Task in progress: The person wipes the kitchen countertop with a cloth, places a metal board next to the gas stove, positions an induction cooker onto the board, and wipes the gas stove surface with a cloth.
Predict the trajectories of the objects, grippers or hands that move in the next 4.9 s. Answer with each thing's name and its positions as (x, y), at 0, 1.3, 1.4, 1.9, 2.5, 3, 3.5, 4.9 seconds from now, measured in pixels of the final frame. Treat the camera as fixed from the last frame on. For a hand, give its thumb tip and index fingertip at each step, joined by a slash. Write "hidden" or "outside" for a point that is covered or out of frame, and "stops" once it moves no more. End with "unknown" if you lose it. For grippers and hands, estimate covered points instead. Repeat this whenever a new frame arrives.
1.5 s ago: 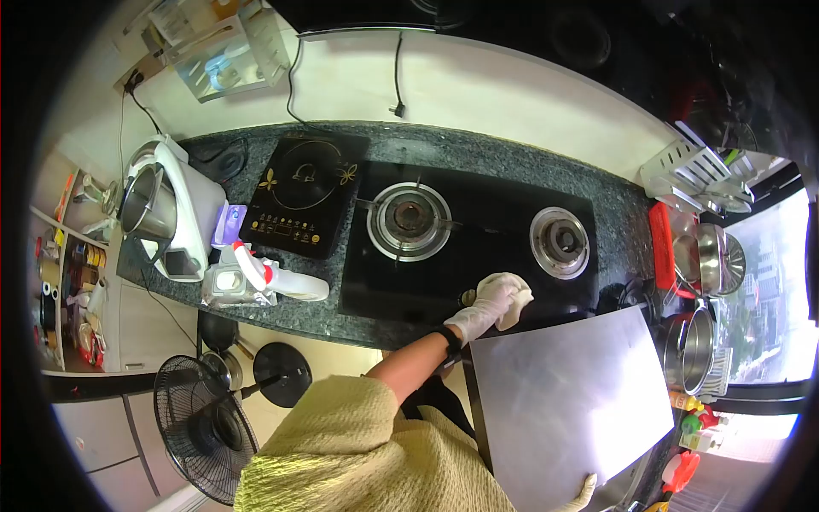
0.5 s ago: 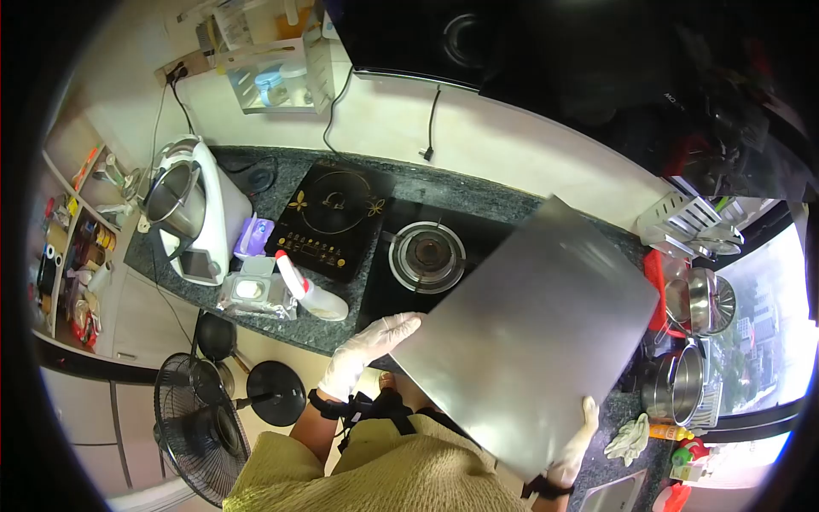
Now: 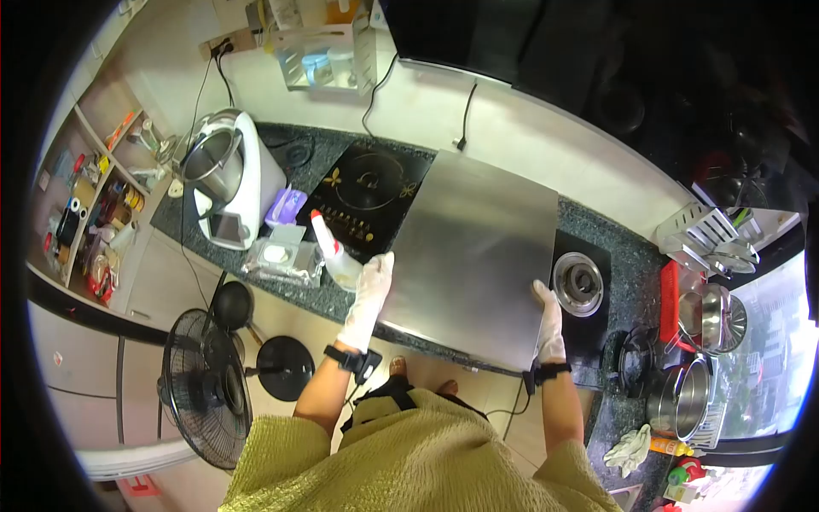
stainless steel board: (473, 256) (467, 250) (466, 250) (462, 254) (463, 254) (465, 251) (467, 252) (453, 260)
left hand: (389, 254)/(389, 258) (398, 256)/(391, 260) (397, 257)/(391, 261) (393, 263)/(389, 266) (393, 267)/(388, 266) (397, 266)/(392, 263) (402, 263)/(397, 261) (394, 284)/(390, 272)
right hand: (541, 289)/(537, 285) (529, 283)/(540, 287) (528, 283)/(544, 289) (523, 282)/(533, 284) (528, 282)/(529, 281) (539, 284)/(534, 283) (528, 279)/(527, 282) (521, 276)/(517, 286)

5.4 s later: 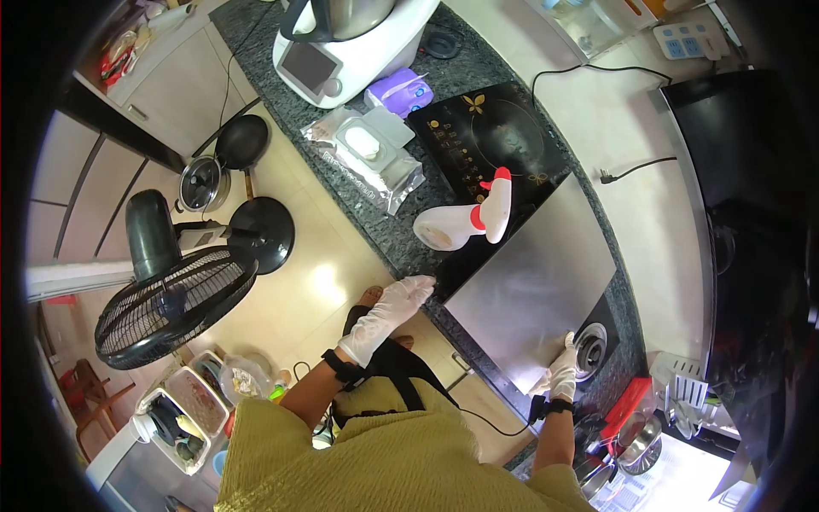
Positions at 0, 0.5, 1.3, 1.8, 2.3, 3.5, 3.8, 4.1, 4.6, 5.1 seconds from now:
stainless steel board: (535, 283) (533, 281) (548, 278) (554, 285) (555, 287) (548, 285) (555, 289) (550, 288) (544, 288) (568, 312)
left hand: (427, 289)/(431, 282) (449, 289)/(449, 276) (443, 280)/(442, 270) (443, 280)/(442, 271) (472, 265)/(466, 252) (482, 270)/(477, 259) (487, 276)/(484, 266) (483, 279)/(480, 269) (473, 273)/(471, 266) (492, 304)/(489, 292)
right hand: (573, 333)/(558, 335) (565, 333)/(565, 340) (581, 352)/(574, 343) (588, 358)/(581, 346) (585, 351)/(585, 349) (575, 332)/(566, 326) (588, 338)/(579, 330) (583, 338)/(576, 335) (570, 333)/(563, 333) (594, 362)/(579, 355)

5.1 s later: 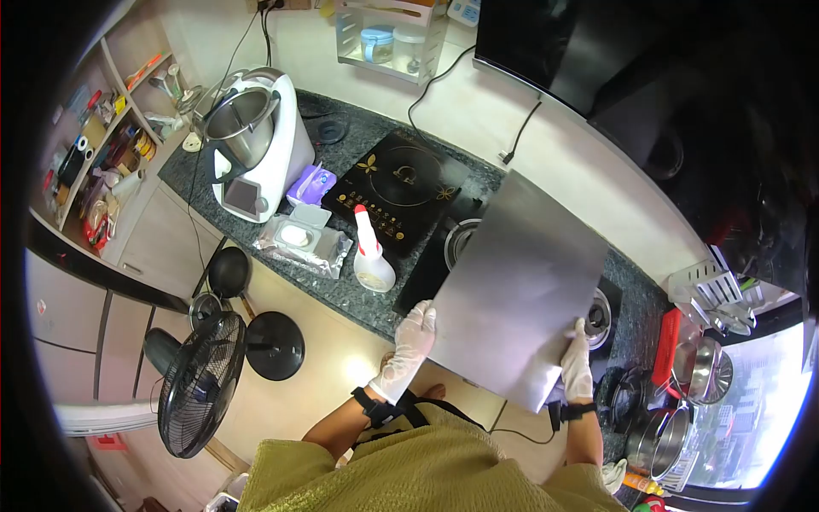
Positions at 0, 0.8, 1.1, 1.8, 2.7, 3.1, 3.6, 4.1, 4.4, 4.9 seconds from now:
stainless steel board: (518, 288) (590, 312) (617, 321) (657, 391) (578, 309) (546, 302) (523, 284) (518, 274) stops
left hand: (431, 311)/(428, 303) (492, 398)/(497, 392) (553, 410)/(571, 393) (633, 371)/(628, 357) (527, 278)/(520, 281) (491, 265)/(481, 274) (459, 254)/(451, 268) (457, 238)/(451, 249) stops
right hand: (582, 320)/(567, 322) (667, 349)/(656, 361) (677, 358)/(678, 367) (665, 381)/(684, 366) (572, 388)/(570, 371) (581, 355)/(572, 349) (579, 322)/(569, 326) (570, 317)/(564, 315) (567, 310)/(559, 314) (563, 310)/(554, 312)

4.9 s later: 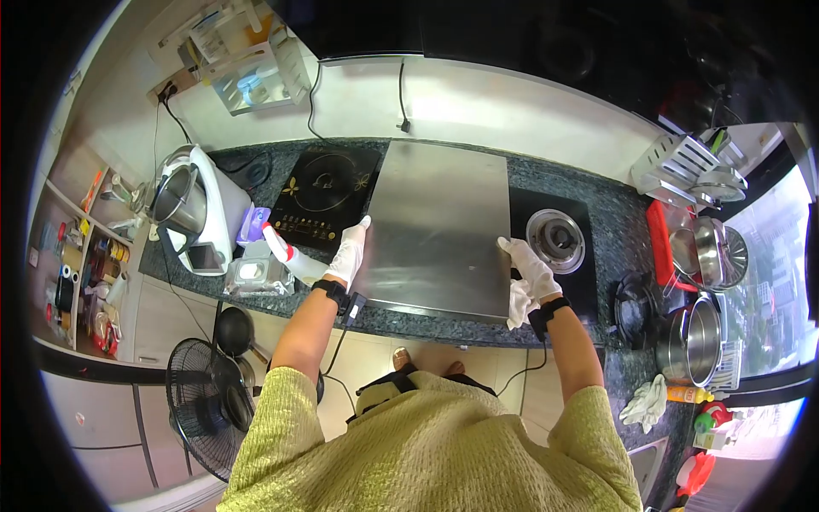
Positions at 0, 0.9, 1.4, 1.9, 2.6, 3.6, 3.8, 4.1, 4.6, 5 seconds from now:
stainless steel board: (436, 228) (428, 230) (427, 231) (423, 228) (424, 232) (424, 236) (425, 236) (421, 239) (426, 234) (425, 233)
left hand: (369, 216)/(371, 228) (363, 226)/(365, 242) (363, 229)/(362, 244) (356, 226)/(356, 242) (356, 230)/(355, 242) (360, 245)/(348, 240) (354, 259)/(348, 252) (336, 307)/(341, 304) (364, 235)/(351, 235) (360, 231)/(360, 239)
right hand: (502, 241)/(496, 248) (510, 248)/(495, 251) (513, 247)/(494, 248) (510, 243)/(485, 243) (518, 249)/(489, 247) (521, 253)/(494, 253) (523, 255)/(497, 255) (525, 254)/(498, 257) (514, 254)/(508, 250) (529, 250)/(502, 245)

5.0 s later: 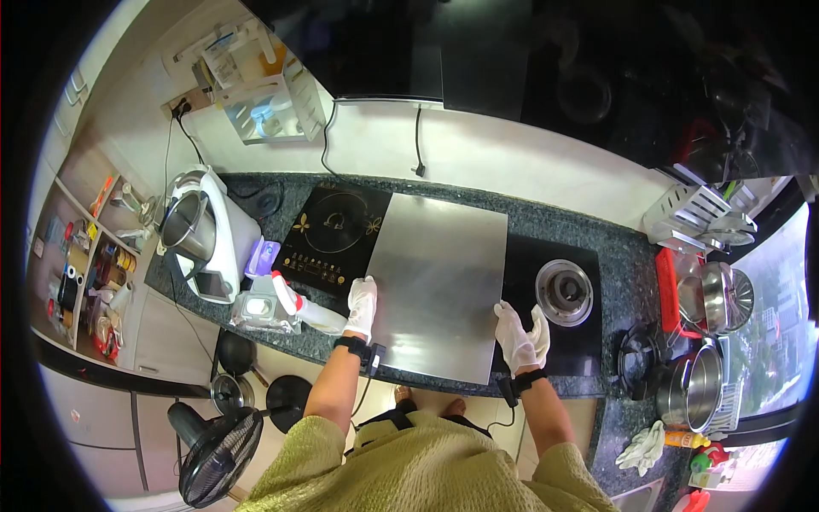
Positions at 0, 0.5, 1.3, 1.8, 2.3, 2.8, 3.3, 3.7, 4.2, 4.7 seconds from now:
stainless steel board: (435, 285) (445, 282) (548, 326) (627, 413) (588, 396) (556, 360) (458, 304) (430, 292) (428, 291) (421, 286)
left hand: (370, 277)/(369, 283) (371, 276)/(372, 281) (517, 277)/(483, 276) (658, 417)/(650, 372) (631, 452)/(653, 403) (553, 403)/(569, 347) (360, 357)/(353, 343) (353, 355)/(343, 342) (356, 349)/(344, 335) (357, 346)/(344, 332)
right hand: (537, 309)/(511, 303) (528, 312)/(516, 305) (519, 403)/(520, 390) (566, 510)/(584, 483) (597, 467)/(596, 459) (603, 421)/(596, 405) (521, 334)/(515, 324) (493, 325)/(528, 315) (490, 321)/(528, 313) (477, 314)/(504, 309)

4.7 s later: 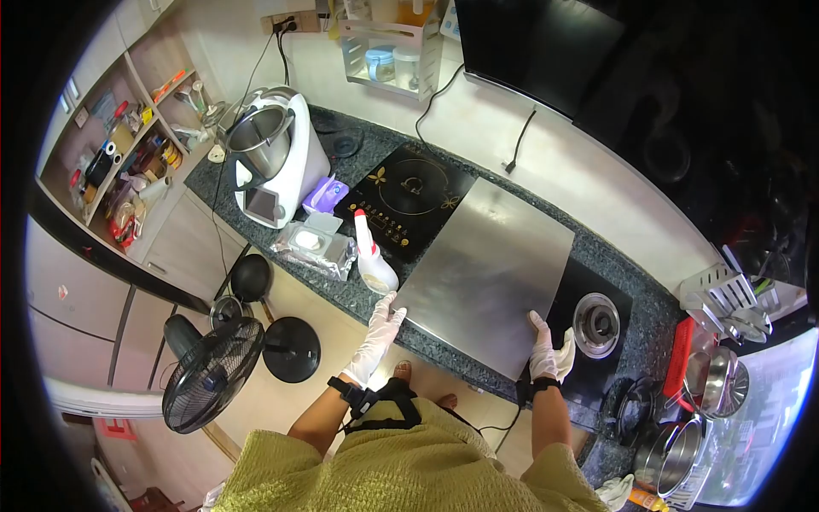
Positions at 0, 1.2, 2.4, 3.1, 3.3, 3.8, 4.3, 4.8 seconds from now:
black induction cooker: (404, 200) (404, 200) (404, 201) (405, 196) (403, 190) (427, 194) (475, 232) (493, 252)
left hand: (404, 311)/(394, 293) (399, 313)/(393, 296) (369, 174)/(363, 176) (373, 165)/(371, 183) (365, 161)/(366, 178) (383, 167)/(385, 179) (430, 201)/(432, 211) (441, 231)/(435, 238)
right hand: (537, 315)/(554, 320) (557, 327)/(543, 317) (432, 224)/(442, 225) (422, 202)/(438, 218) (420, 196)/(439, 211) (450, 202)/(475, 220) (513, 254)/(526, 273) (533, 282)/(540, 293)

